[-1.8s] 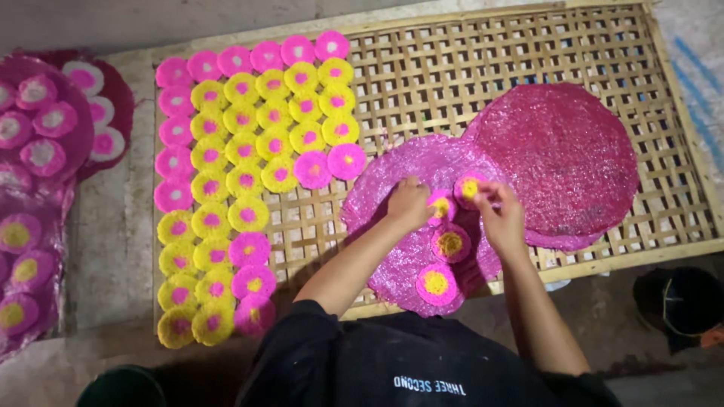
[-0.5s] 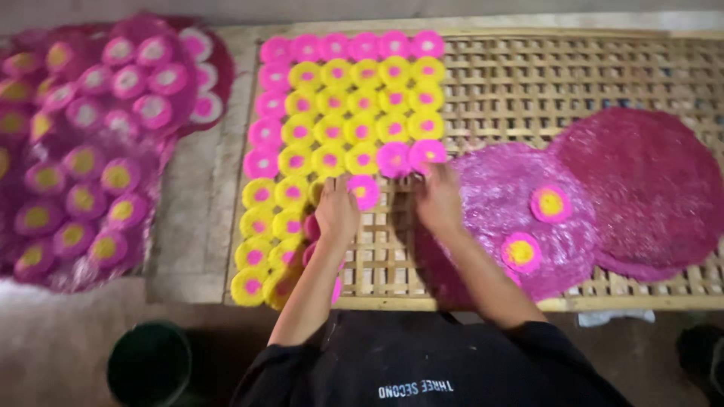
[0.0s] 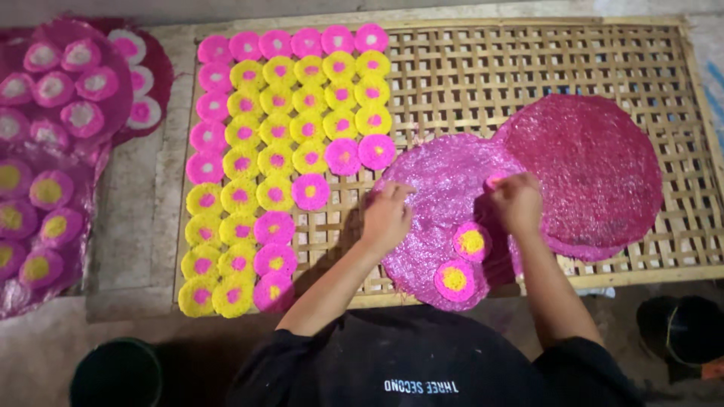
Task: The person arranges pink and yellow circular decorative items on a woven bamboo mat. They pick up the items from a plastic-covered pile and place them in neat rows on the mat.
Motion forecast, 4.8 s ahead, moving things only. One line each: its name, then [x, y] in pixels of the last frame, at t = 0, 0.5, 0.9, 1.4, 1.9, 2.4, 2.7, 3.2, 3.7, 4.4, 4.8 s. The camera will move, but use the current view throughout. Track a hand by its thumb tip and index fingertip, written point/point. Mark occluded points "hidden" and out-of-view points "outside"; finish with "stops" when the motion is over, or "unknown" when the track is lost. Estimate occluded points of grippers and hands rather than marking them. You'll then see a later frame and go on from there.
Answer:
pink disc with yellow center: [498, 181] [385, 219] [303, 227] [308, 221] stops
pink disc with yellow center: [471, 241] [471, 241] [471, 241] [471, 241] [474, 240] [352, 255] [314, 256] [303, 255] stops
pink disc with yellow center: [455, 279] [455, 279] [455, 279] [455, 279] [455, 279] [455, 279] [455, 279] [457, 267] [431, 266] [321, 283] [318, 284]
left hand: [407, 209]/[412, 193] [365, 221]/[366, 212] [291, 232]/[286, 221] [409, 237]/[411, 221] [466, 242]/[465, 225] [334, 250]/[335, 239] [303, 260]/[299, 249] [343, 258]/[343, 243] [382, 266]/[390, 265] [297, 291]/[294, 271] [287, 281]/[284, 264]
right hand: [497, 186]/[503, 186] [401, 214]/[393, 198] [309, 225]/[307, 206] [473, 211]/[484, 199] [496, 257]/[479, 257] [369, 257]/[363, 243] [330, 256]/[330, 236] [455, 264]/[464, 246] [422, 273]/[429, 269] [323, 280]/[328, 266] [341, 263]/[346, 247]

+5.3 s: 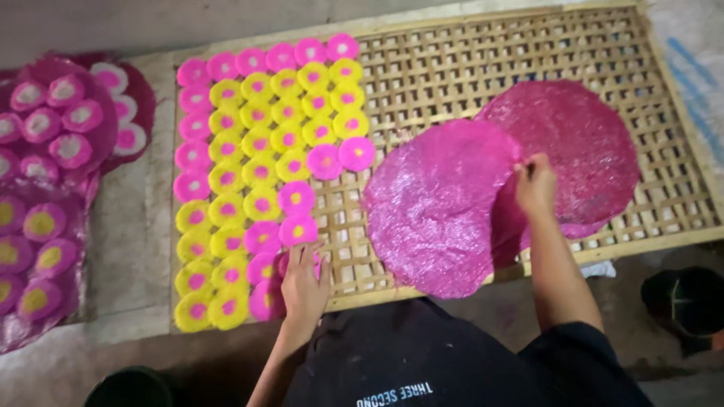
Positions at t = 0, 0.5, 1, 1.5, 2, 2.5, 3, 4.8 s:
pink disc with yellow center: outside outside outside [1, 325] [13, 322] outside [334, 186] [409, 206]
pink disc with yellow center: outside outside outside outside [1, 285] outside [356, 172] [448, 176]
pink disc with yellow center: outside outside outside outside [2, 244] outside [384, 156] [476, 154]
pink disc with yellow center: outside outside outside [36, 216] [42, 219] outside [415, 148] [514, 165]
pink disc with yellow center: [41, 223] [41, 223] [41, 223] [94, 219] [94, 223] [47, 214] [441, 175] [535, 196]
pink disc with yellow center: outside outside outside [53, 253] [59, 254] [24, 256] [403, 193] [492, 192]
pink disc with yellow center: outside outside outside [51, 293] [58, 294] [25, 292] [377, 211] [455, 220]
pink disc with yellow center: [35, 300] [35, 300] [35, 300] [102, 293] [106, 294] [78, 307] [403, 251] [484, 251]
pink disc with yellow center: [51, 257] [51, 257] [51, 257] [116, 251] [117, 253] [87, 257] [437, 221] [515, 233]
round pink plastic sheet: [443, 206] [547, 166] [447, 174] [447, 174] [447, 174] [447, 174] [447, 174] outside
round dark red plastic sheets: [562, 153] hidden hidden hidden hidden hidden hidden outside
round pink plastic sheet: [32, 260] [32, 260] [32, 260] [75, 260] [76, 260] [56, 260] [397, 202] [474, 198]
left hand: [326, 260]/[320, 244] [320, 256]/[313, 237] [54, 329]/[31, 324] [2, 334]/outside [2, 340]/outside outside [317, 199]/[303, 182] [404, 256]/[392, 245]
right hand: [520, 166]/[528, 164] [618, 133]/[660, 117] [220, 193]/[216, 185] [112, 194]/[117, 185] [108, 192]/[114, 189] [59, 168]/[68, 164] [468, 146]/[472, 145] outside

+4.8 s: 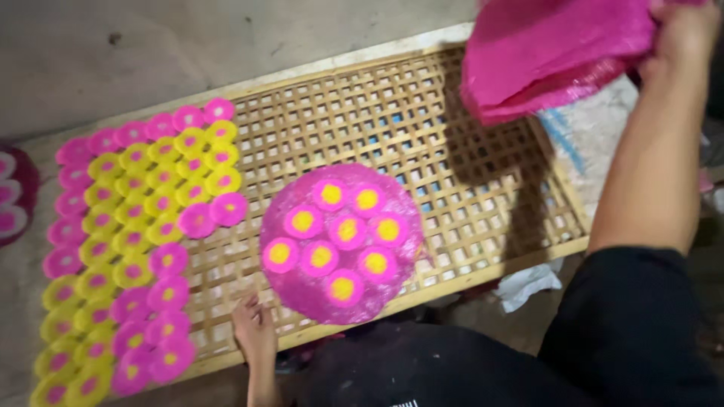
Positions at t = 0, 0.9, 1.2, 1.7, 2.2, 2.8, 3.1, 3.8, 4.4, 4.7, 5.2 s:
pink disc with yellow center: [279, 253] [279, 253] [279, 253] [285, 270] [231, 252] [186, 247] [168, 259] stops
pink disc with yellow center: [302, 222] [302, 222] [302, 222] [302, 222] [302, 222] [302, 222] [298, 228] [214, 248] [207, 246] stops
pink disc with yellow center: [330, 193] [330, 193] [330, 193] [330, 193] [330, 193] [330, 193] [330, 193] [330, 193] [330, 193] [324, 200] [268, 236]
round pink plastic sheet: [560, 51] [595, 185] stops
round pink plastic sheet: [340, 242] [352, 245] [341, 249] [318, 249] stops
left hand: [264, 308]/[252, 297] [289, 291]/[276, 283] [284, 297]/[263, 283] [272, 276]/[264, 256] [201, 258]/[199, 251] [170, 260]/[160, 249] [219, 267]/[212, 255] [180, 249]/[172, 243] [265, 221]/[260, 212] [314, 202]/[305, 196] [235, 241]/[227, 230]
right hand: [666, 0]/outside [425, 200]/[429, 181] [401, 213]/[403, 203] [347, 243]/[350, 234] [225, 246]/[220, 241] [206, 236]/[200, 217] [296, 243]/[292, 225] [216, 241]/[212, 235] [290, 190]/[291, 174] [358, 197]/[358, 195] [272, 230]/[266, 222]

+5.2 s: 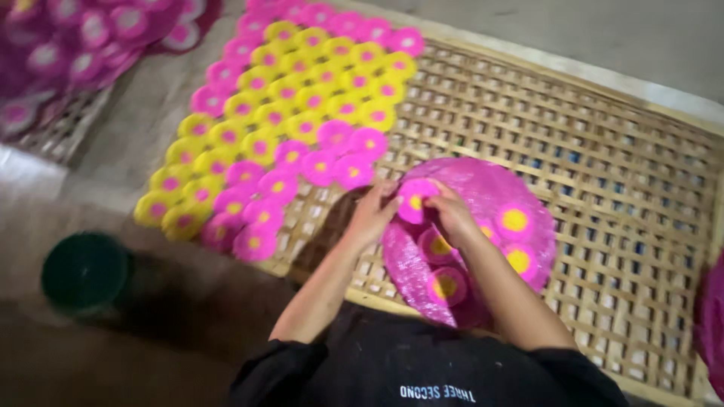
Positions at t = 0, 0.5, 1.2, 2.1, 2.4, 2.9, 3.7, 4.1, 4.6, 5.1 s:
pink disc with yellow center: [416, 201] [317, 210] [304, 212] stops
pink disc with yellow center: [484, 233] [484, 233] [482, 237] [336, 216] stops
pink disc with yellow center: [439, 245] [439, 245] [439, 245] [439, 245] [439, 245] [451, 255] [312, 245] [298, 240] stops
pink disc with yellow center: [446, 286] [446, 286] [446, 286] [446, 286] [446, 286] [446, 286] hidden hidden [445, 293] [378, 283]
left hand: [403, 197]/[396, 182] [305, 220]/[296, 209] [470, 238]/[464, 220] [322, 222]/[317, 212] [328, 225]/[318, 210] [442, 258]/[434, 241] [296, 255]/[293, 245] [286, 251]/[273, 239] [436, 298]/[432, 279] [360, 290]/[343, 274]
right hand: [426, 198]/[420, 186] [322, 207]/[317, 187] [554, 214]/[559, 204] [349, 214]/[344, 197] [350, 210]/[344, 192] [488, 217]/[492, 203] [318, 247]/[311, 237] [307, 238]/[299, 215] [473, 240]/[474, 226] [393, 284]/[381, 267]

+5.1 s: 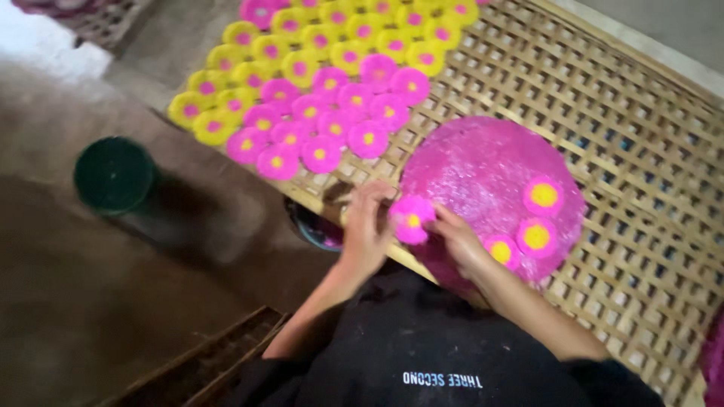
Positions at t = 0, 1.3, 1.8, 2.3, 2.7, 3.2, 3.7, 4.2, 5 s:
pink disc with yellow center: [543, 196] [560, 199] [424, 184] [383, 186] stops
pink disc with yellow center: [536, 236] [536, 236] [536, 236] [536, 236] [566, 247] [566, 240] [367, 209] [365, 221] [414, 217]
pink disc with yellow center: [413, 220] [327, 195] stops
pink disc with yellow center: [500, 252] [500, 252] [500, 252] [500, 252] [500, 252] [500, 252] [500, 252] [500, 252] [575, 298]
left hand: [398, 217]/[386, 196] [502, 223]/[512, 211] [406, 183]/[410, 177] [371, 190]/[364, 175] [495, 242]/[502, 229] [517, 243]/[528, 228] [349, 214]/[346, 202] [364, 215]/[358, 199] [583, 305]/[592, 285]
right hand: [428, 225]/[418, 208] [557, 208]/[565, 201] [430, 190]/[427, 173] [397, 191]/[399, 167] [557, 244]/[571, 233] [576, 238]/[574, 229] [375, 217]/[374, 197] [406, 224]/[413, 197] [597, 304]/[575, 297]

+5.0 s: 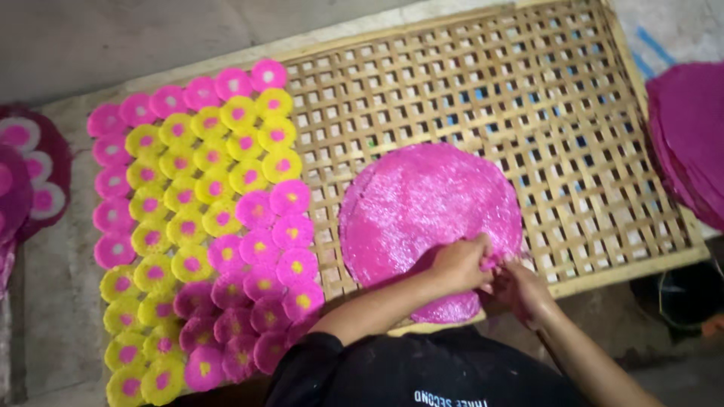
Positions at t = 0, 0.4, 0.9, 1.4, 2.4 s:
pink disc with yellow center: [492, 262] [353, 110] [309, 74] [306, 56] [306, 56]
round pink plastic sheet: [431, 228] [431, 228] [431, 228] [419, 225] [723, 141]
left hand: [490, 275]/[485, 252] [333, 105]/[337, 104] [292, 73]/[293, 70] [310, 95]/[309, 87] [389, 163]/[379, 146]
right hand: [508, 256]/[492, 261] [365, 108]/[358, 101] [315, 70]/[316, 58] [399, 155]/[400, 132] outside

